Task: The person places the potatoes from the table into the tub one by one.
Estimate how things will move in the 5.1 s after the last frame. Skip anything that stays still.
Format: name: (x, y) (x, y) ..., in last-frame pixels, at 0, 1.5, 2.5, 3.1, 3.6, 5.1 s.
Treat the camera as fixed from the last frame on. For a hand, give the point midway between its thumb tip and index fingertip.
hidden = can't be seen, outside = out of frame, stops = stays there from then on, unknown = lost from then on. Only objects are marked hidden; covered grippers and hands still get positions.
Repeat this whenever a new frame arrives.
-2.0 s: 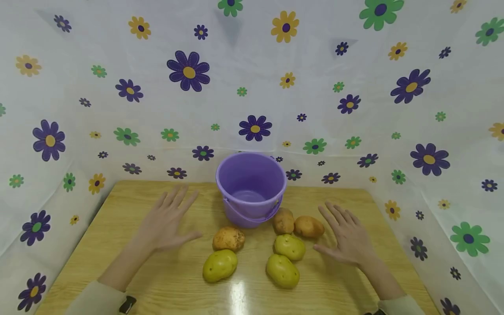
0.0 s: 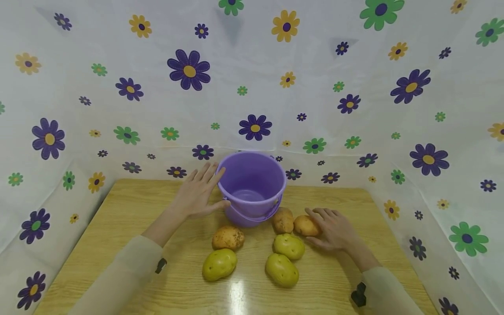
brown potato: (307, 226) (306, 225) (308, 214) (305, 205) (303, 197) (276, 178)
right hand: (306, 222) (305, 223) (306, 212) (302, 201) (300, 194) (273, 175)

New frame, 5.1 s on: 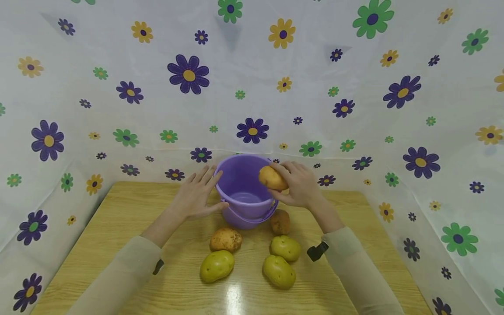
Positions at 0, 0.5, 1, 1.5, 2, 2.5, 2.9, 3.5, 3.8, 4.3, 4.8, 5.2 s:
brown potato: (272, 179) (262, 174) (253, 173) (247, 178) (246, 181) (244, 193) stops
right hand: (270, 176) (261, 174) (252, 173) (246, 178) (245, 181) (244, 178) (246, 177) (251, 179) (254, 181) (263, 186) (273, 197) (279, 205)

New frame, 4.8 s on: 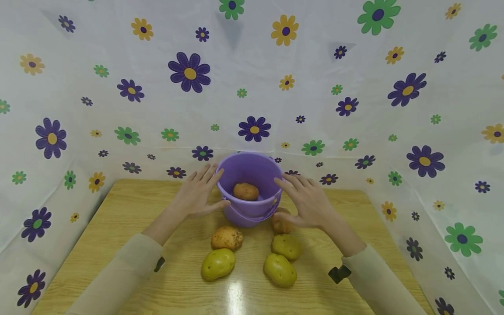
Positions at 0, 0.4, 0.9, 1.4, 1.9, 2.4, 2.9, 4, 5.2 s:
right hand: (275, 196) (281, 205) (285, 219) (280, 238) (278, 248) (274, 261) (272, 266) stops

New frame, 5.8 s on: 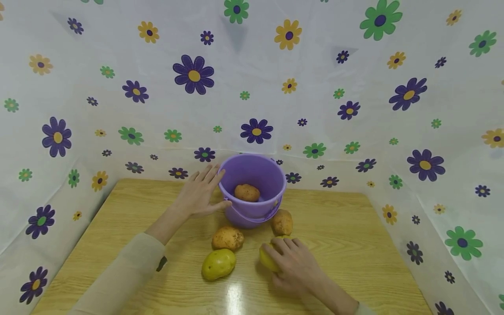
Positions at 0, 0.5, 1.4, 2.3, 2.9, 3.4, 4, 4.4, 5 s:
yellow-green potato: (270, 258) (269, 245) (269, 228) (268, 208) (265, 195) (261, 186) (254, 181) (250, 180) (249, 181)
right hand: (268, 255) (267, 245) (266, 226) (265, 205) (261, 193) (258, 185) (251, 180) (247, 180) (246, 181)

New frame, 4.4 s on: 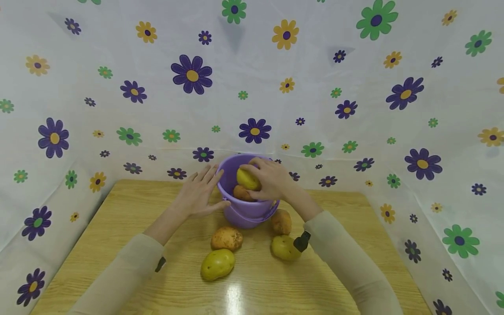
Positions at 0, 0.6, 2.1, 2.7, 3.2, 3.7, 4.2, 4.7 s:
right hand: (246, 179) (245, 181) (247, 178) (253, 182) (260, 188) (268, 195) (273, 207) (280, 216)

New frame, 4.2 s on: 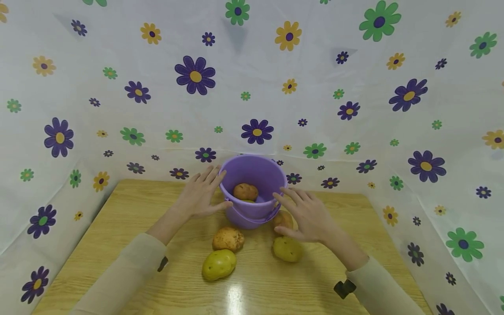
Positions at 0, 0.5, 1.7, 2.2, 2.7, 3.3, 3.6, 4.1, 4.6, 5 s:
right hand: (274, 208) (281, 217) (282, 240) (281, 243) stops

